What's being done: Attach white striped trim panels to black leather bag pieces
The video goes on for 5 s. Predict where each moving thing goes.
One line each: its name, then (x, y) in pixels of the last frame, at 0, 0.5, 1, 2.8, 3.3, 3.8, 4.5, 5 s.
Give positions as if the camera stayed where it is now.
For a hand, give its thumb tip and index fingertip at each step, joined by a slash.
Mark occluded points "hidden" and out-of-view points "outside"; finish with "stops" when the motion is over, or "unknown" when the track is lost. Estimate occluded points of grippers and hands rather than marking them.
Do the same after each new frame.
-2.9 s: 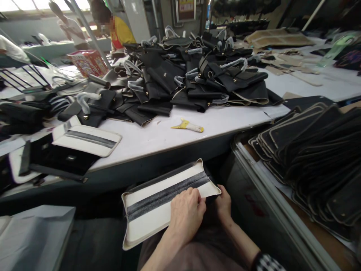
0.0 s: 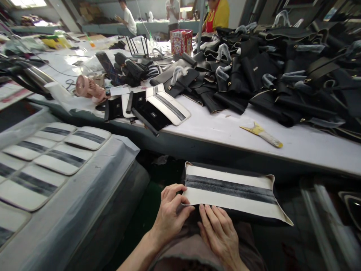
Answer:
black leather bag with white striped panel: (232, 192) (231, 191) (231, 185) (245, 196) (244, 195) (242, 192) (242, 192) (258, 194)
yellow scraper tool with white handle: (262, 134) (262, 134) (262, 134) hidden hidden (318, 268) (294, 242) (276, 235)
left hand: (189, 205)/(188, 206) (193, 200)/(192, 189) (200, 187)/(221, 174) (330, 238)/(301, 230) (333, 234)/(297, 226) (290, 218)/(299, 228) (285, 212)/(302, 223) (288, 214)/(300, 225)
right hand: (205, 223)/(201, 208) (210, 220)/(204, 206) (249, 194)/(243, 185) unknown

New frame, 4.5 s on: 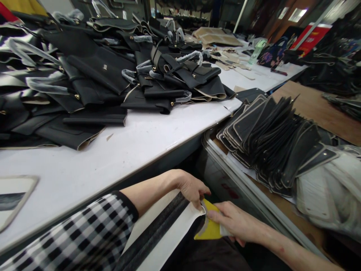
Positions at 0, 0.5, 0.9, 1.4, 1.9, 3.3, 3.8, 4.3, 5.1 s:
black leather bag with white striped panel: (161, 230) (174, 213) (179, 203) (159, 242) (163, 233) (166, 216) (166, 220) (158, 228) (161, 222)
yellow scraper tool with white handle: (214, 224) (207, 228) (201, 214) (189, 239) (187, 261) hidden hidden (183, 173) (183, 171)
left hand: (196, 211)/(211, 195) (197, 213)/(211, 199) (191, 209)/(208, 205) (200, 216)/(194, 206) (200, 214)/(195, 205) (167, 182)/(174, 187) (172, 184)/(175, 174) (174, 185)/(173, 177) (178, 185)/(177, 179)
right hand: (207, 212)/(214, 225) (205, 215)/(208, 233) (197, 211)/(203, 227) (190, 208)/(181, 240) (185, 241)/outside unknown

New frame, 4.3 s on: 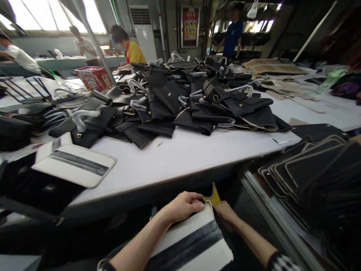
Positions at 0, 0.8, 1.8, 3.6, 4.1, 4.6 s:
black leather bag with white striped panel: (183, 245) (189, 239) (188, 253) outside outside outside
yellow scraper tool with white handle: (215, 199) (217, 196) (221, 210) (153, 223) (116, 234) (108, 241)
left hand: (206, 207)/(204, 199) (211, 208)/(209, 202) (210, 209)/(203, 217) unknown
right hand: (210, 201)/(210, 211) (201, 188)/(211, 192) (203, 196)/(210, 205) (132, 219)/(151, 221) (81, 249)/(115, 234) (70, 268)/(108, 242)

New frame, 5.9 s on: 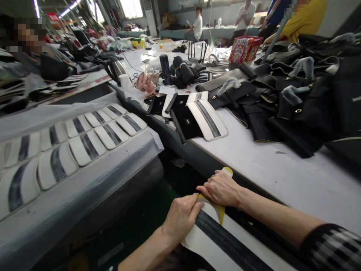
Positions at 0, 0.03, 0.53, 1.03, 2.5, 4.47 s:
black leather bag with white striped panel: (228, 245) (229, 245) (224, 240) (226, 239) outside outside
yellow scraper tool with white handle: (217, 197) (217, 197) (223, 208) (237, 210) outside hidden
left hand: (203, 202)/(203, 209) (203, 202)/(203, 208) (204, 191)/(213, 195) (208, 193)/(214, 194) (179, 196)/(191, 200) (198, 189)/(206, 184)
right hand: (198, 188)/(211, 194) (199, 188)/(211, 195) (207, 191)/(216, 202) (222, 190)/(229, 204) (166, 263)/(161, 252) unknown

